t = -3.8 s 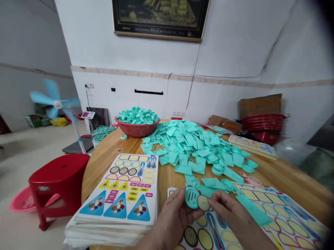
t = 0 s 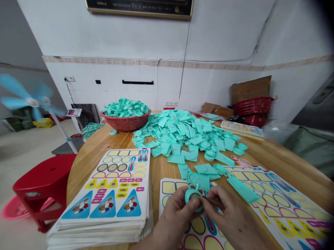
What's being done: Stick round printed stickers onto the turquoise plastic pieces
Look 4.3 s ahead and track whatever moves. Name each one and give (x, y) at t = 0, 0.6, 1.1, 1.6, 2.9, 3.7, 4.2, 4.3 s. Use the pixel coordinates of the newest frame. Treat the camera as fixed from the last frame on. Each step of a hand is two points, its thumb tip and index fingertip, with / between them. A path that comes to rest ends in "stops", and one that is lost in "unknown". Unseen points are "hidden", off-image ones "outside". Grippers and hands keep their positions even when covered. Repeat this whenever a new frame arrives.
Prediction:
turquoise toy stopwatch: (194, 200) (189, 202) (247, 223) (259, 225) stops
turquoise toy stopwatch: (221, 169) (221, 169) (221, 169) (222, 169) (182, 193) (179, 196) stops
round clock-face sticker: (195, 201) (189, 203) (247, 223) (258, 224) stops
left hand: (199, 199)/(201, 190) (198, 199)/(198, 196) (191, 192)/(187, 183) (187, 187)/(186, 187) (180, 186)/(185, 191) (178, 187)/(177, 192) stops

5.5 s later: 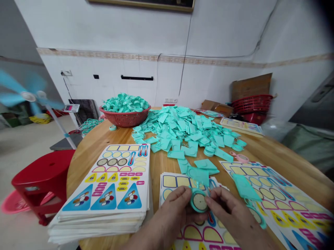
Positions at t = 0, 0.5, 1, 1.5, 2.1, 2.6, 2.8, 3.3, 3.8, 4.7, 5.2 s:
turquoise toy stopwatch: (199, 201) (199, 202) (200, 203) (199, 204) (199, 204) (199, 206) (199, 206) (199, 206) (195, 200) (238, 197) (235, 195)
round clock-face sticker: (200, 202) (200, 204) (200, 204) (200, 205) (199, 205) (199, 207) (199, 206) (199, 206) (197, 201) (239, 198) (237, 193)
left hand: (193, 188)/(196, 195) (194, 190)/(197, 198) (195, 191)/(198, 199) (195, 192)/(199, 200) (194, 191)/(198, 200) (195, 192)/(198, 200) (195, 192)/(198, 199) (195, 193)/(199, 201) (202, 199)/(199, 203) (196, 198)/(187, 173) (198, 171)/(202, 169)
right hand: (205, 197)/(212, 204) (206, 198)/(212, 205) (205, 200)/(213, 205) (205, 200)/(213, 204) (204, 201)/(211, 204) (204, 202)/(212, 207) (204, 202)/(212, 206) (204, 201)/(211, 204) (202, 198)/(210, 198) (240, 191)/(243, 203) (225, 162)/(229, 169)

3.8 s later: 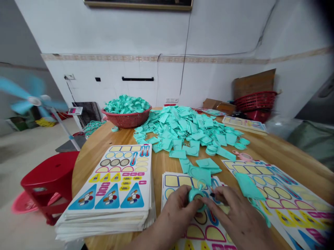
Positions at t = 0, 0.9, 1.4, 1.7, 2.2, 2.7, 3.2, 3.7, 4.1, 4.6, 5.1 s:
turquoise toy stopwatch: (197, 199) (241, 197) (238, 194) stops
turquoise toy stopwatch: (211, 150) (211, 150) (211, 150) (210, 150) (205, 155) (202, 157) (201, 156) (199, 154) (192, 176) (189, 177) (182, 171)
round clock-face sticker: (198, 200) (241, 196) (240, 192) stops
flat turquoise plastic plate: (201, 175) (201, 175) (201, 175) (201, 175) (201, 174) (199, 174) (183, 172) (177, 168) (173, 165) stops
left hand: (204, 198)/(201, 202) (197, 197)/(188, 172) (199, 170)/(203, 168) (201, 179)/(206, 179) (194, 178)/(199, 177) (201, 200)/(204, 197) (201, 200)/(202, 197) (190, 187)/(194, 181) (191, 162)/(199, 169) (190, 166)/(190, 168) (182, 160)/(185, 164)
right hand: (204, 197)/(212, 197) (243, 190)/(246, 202) (227, 161)/(231, 168) (212, 147)/(214, 147) (207, 153)/(210, 152) unknown

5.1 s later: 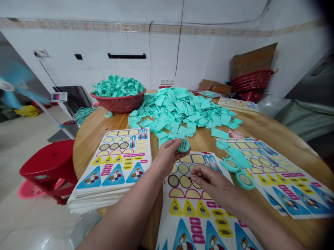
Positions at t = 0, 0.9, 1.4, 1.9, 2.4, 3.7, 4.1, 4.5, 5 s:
turquoise toy stopwatch: (183, 146) (176, 152) (176, 153) (176, 153) (177, 152) (205, 149) (204, 150) stops
round clock-face sticker: (173, 181) (173, 181) (173, 181) (173, 181) (175, 181) (203, 157) stops
left hand: (181, 139)/(184, 142) (179, 146)/(180, 149) (180, 146)/(180, 149) (181, 146)/(181, 150) (181, 146)/(180, 150) (198, 150)/(203, 147) stops
right hand: (193, 175)/(192, 177) (182, 179)/(182, 182) (182, 176)/(182, 177) (182, 175)/(181, 177) (181, 177)/(186, 178) (206, 156)/(213, 162) stops

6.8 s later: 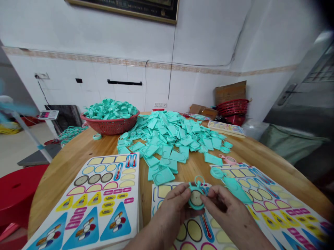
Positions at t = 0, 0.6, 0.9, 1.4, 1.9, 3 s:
turquoise toy stopwatch: (196, 198) (197, 198) (197, 198) (192, 197) (200, 203) (246, 210)
turquoise toy stopwatch: (217, 172) (217, 172) (217, 172) (217, 172) (217, 172) (209, 169)
left hand: (193, 189)/(197, 186) (192, 189)/(197, 186) (191, 189)/(197, 186) (200, 194)/(202, 192) (205, 201)/(205, 186) (188, 181)/(187, 184)
right hand: (201, 198)/(208, 202) (201, 197)/(210, 202) (201, 196)/(210, 202) (201, 195)/(205, 197) (199, 192)/(197, 198) (207, 171)/(208, 169)

